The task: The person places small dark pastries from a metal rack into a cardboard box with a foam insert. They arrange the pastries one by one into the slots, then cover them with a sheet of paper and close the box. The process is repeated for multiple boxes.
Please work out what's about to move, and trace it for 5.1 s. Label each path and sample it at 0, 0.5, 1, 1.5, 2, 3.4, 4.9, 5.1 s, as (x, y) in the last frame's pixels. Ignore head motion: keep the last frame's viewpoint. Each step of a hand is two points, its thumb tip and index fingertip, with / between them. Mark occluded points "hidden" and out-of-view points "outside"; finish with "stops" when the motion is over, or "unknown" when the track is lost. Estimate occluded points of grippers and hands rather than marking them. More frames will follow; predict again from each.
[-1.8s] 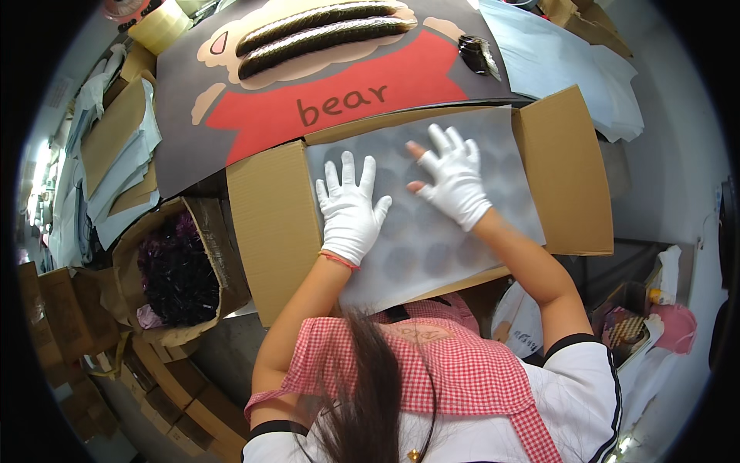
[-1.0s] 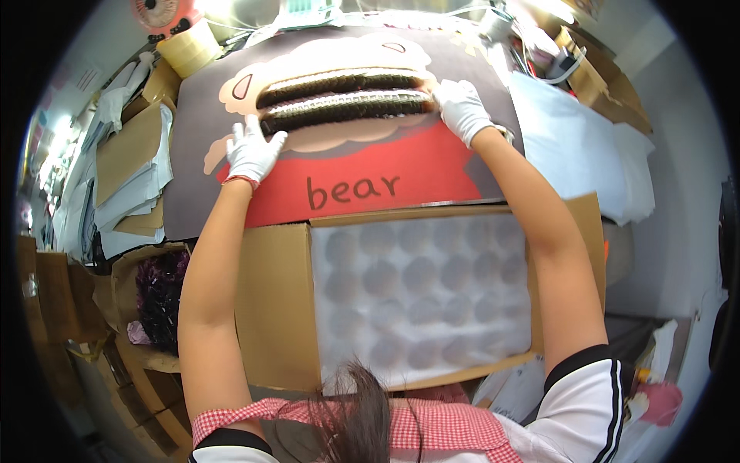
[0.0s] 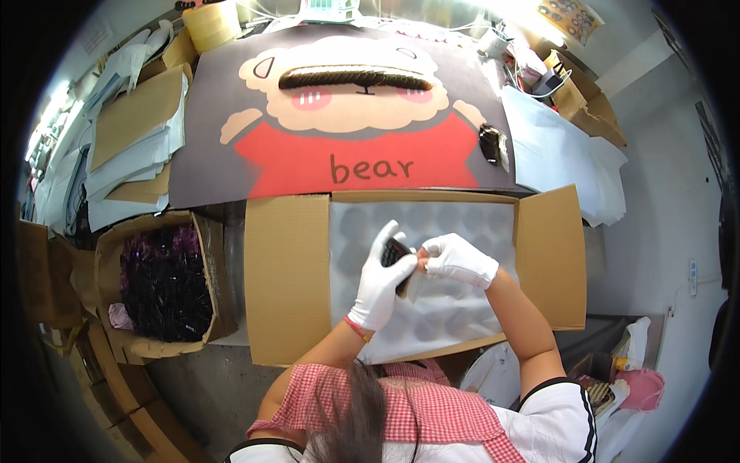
stack of dark brown lenses: (400, 262) (380, 313) (416, 287) (409, 290) (377, 327) (366, 354) (429, 324) (476, 318)
left hand: (412, 258)/(395, 226) (378, 289)/(385, 264) (415, 265)/(414, 243) (424, 299)/(417, 266) (376, 299)/(380, 287) (364, 326)/(374, 320) (334, 317)/(330, 297) (374, 333)/(384, 318)
right hand: (418, 264)/(415, 267) (408, 228)/(415, 226) (502, 226)/(505, 224) (419, 304)/(423, 297) (429, 264)/(436, 261) (415, 303)/(422, 302) (439, 340)/(446, 340) (481, 332)/(484, 332)

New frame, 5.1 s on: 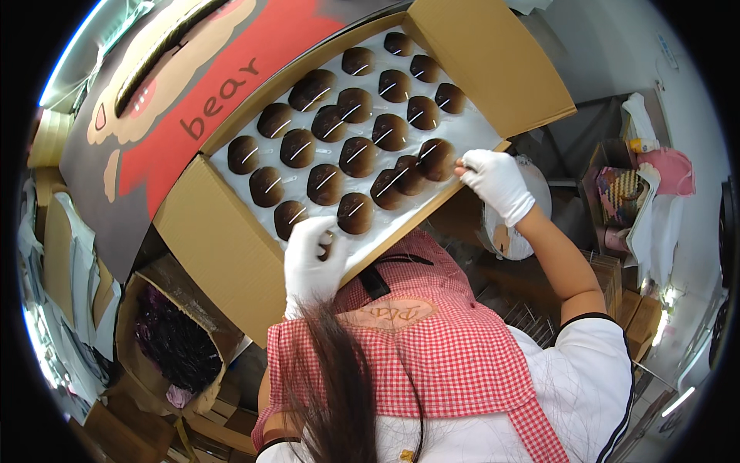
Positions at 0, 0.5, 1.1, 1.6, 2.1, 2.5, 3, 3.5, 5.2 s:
stack of dark brown lenses: (160, 44) (160, 44) (160, 44) (160, 44) (160, 44) (160, 44) (160, 44) (160, 44) (200, 20)
white paper sheet: outside outside outside outside outside outside outside (392, 87) (358, 150)
left hand: (340, 243)/(334, 222) (408, 196)/(408, 191) (361, 132)/(361, 119) (325, 104)/(324, 93) (378, 117)/(378, 106) (387, 165)/(386, 144) (385, 175)/(379, 151) (340, 196)/(310, 171) (202, 32)/(183, 18)
right hand: (457, 170)/(462, 167) (485, 107)/(487, 99) outside outside outside outside outside (430, 192)/(376, 149) (194, 7)/outside

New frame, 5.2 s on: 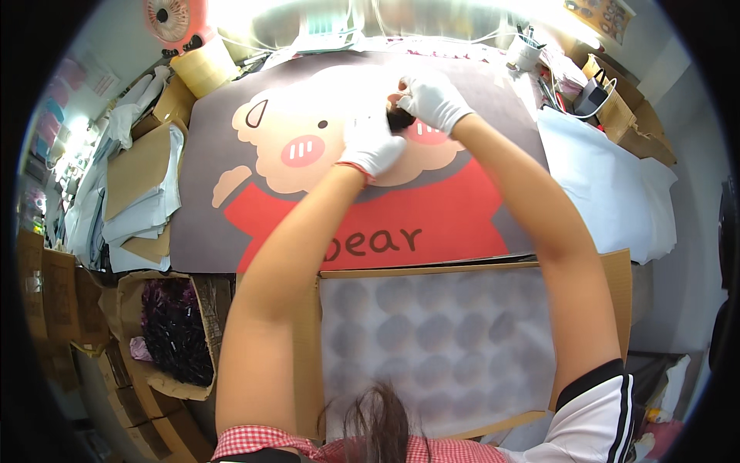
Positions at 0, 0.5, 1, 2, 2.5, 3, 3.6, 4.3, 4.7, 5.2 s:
stack of dark brown lenses: (399, 117) (403, 234) (378, 377) (414, 361) (385, 395) (366, 416) (427, 397) (358, 436) (374, 425) (414, 424)
left hand: (393, 132)/(386, 98) (411, 241)/(382, 203) (387, 387)/(380, 337) (416, 332)/(414, 307) (401, 396)/(395, 360) (370, 386)/(383, 370) (437, 373)/(441, 344) (362, 406)/(374, 395) (382, 407)/(387, 378) (414, 402)/(424, 381)
right hand: (401, 96)/(408, 90) (432, 204)/(431, 216) (407, 370)/(413, 365) (542, 296)/(545, 294) (406, 397)/(416, 390) (458, 343)/(465, 338) (490, 381)/(494, 373) (405, 391)/(414, 387) (519, 373)/(526, 369) (426, 432)/(434, 424)

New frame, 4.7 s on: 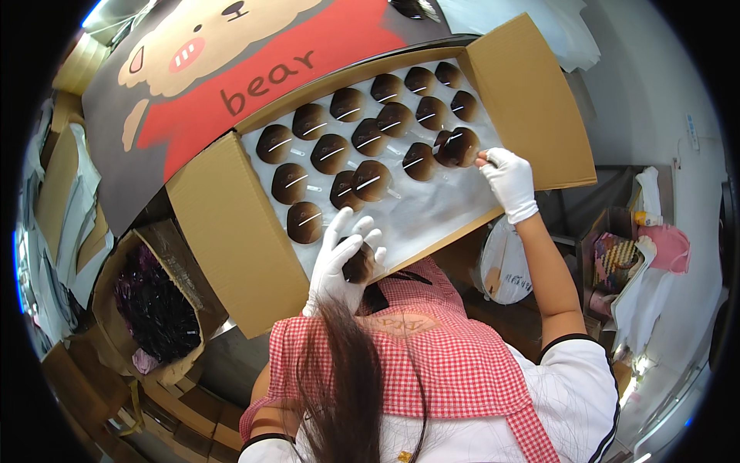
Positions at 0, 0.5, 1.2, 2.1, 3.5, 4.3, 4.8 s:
stack of dark brown lenses: (357, 262) (393, 237) (418, 219) hidden hidden hidden hidden
white paper sheet: (526, 14) hidden hidden hidden (520, 1) (426, 144) (379, 159)
left hand: (355, 238)/(347, 212) (383, 214)/(383, 191) (298, 251)/(287, 229) (378, 158)/(384, 138) (396, 211)/(401, 186) (341, 219)/(340, 208) (310, 176)/(277, 123)
right hand: (478, 162)/(483, 157) (414, 247)/(418, 237) (442, 232)/(447, 230) (412, 239)/(400, 228) (481, 5)/(495, 3) (433, 197)/(415, 145) (409, 127)/(411, 84)

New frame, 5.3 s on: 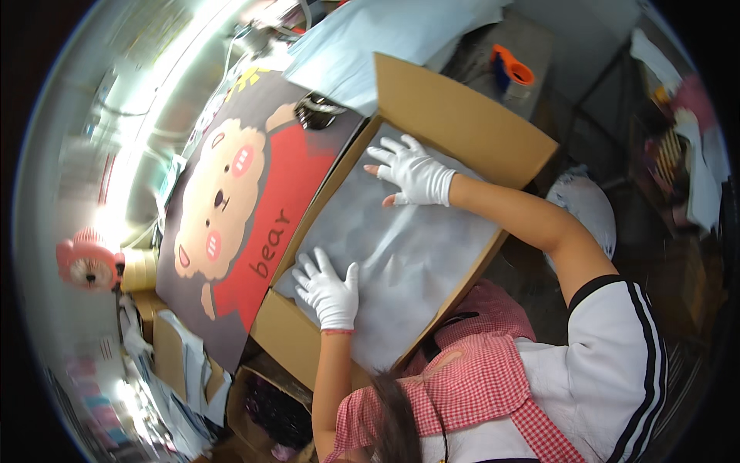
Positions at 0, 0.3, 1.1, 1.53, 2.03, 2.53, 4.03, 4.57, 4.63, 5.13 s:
metal lens rack: hidden hidden hidden hidden outside (204, 363) (221, 233) (217, 230) stops
thin metal rods: hidden hidden hidden hidden hidden hidden (293, 151) (331, 126) (331, 96) (314, 121)
left hand: (355, 266)/(316, 248) (378, 249)/(365, 219) (513, 329)/(526, 294) (544, 358)/(569, 342) (465, 370)/(495, 349) (317, 352)/(193, 330) (213, 247)/(183, 210) stops
right hand: (387, 205)/(373, 169) (445, 257)/(453, 229) unknown

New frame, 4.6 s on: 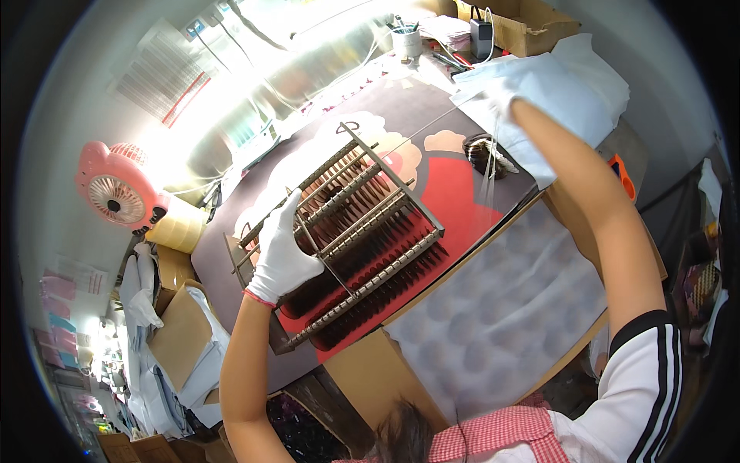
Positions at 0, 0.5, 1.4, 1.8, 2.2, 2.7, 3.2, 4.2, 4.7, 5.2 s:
metal lens rack: (339, 235) (341, 232) (411, 315) (573, 420) hidden hidden hidden hidden hidden hidden
thin metal rods: (491, 145) (464, 161) hidden hidden hidden hidden hidden hidden hidden hidden
stack of dark brown lenses: (379, 294) (379, 294) (379, 294) (379, 294) (379, 294) (379, 294) (379, 294) (406, 271) (440, 253) (474, 353)
left hand: (319, 249)/(298, 189) (326, 248)/(301, 187) (377, 351)/(330, 264) (526, 437)/(595, 405) (572, 460)/(615, 447) outside outside (343, 314)/(310, 297) (435, 261)/(409, 242) (470, 332)/(445, 312)
right hand: (458, 90)/(457, 96) (428, 86)/(431, 93) (616, 140)/(613, 125) (557, 452)/(563, 431) unknown

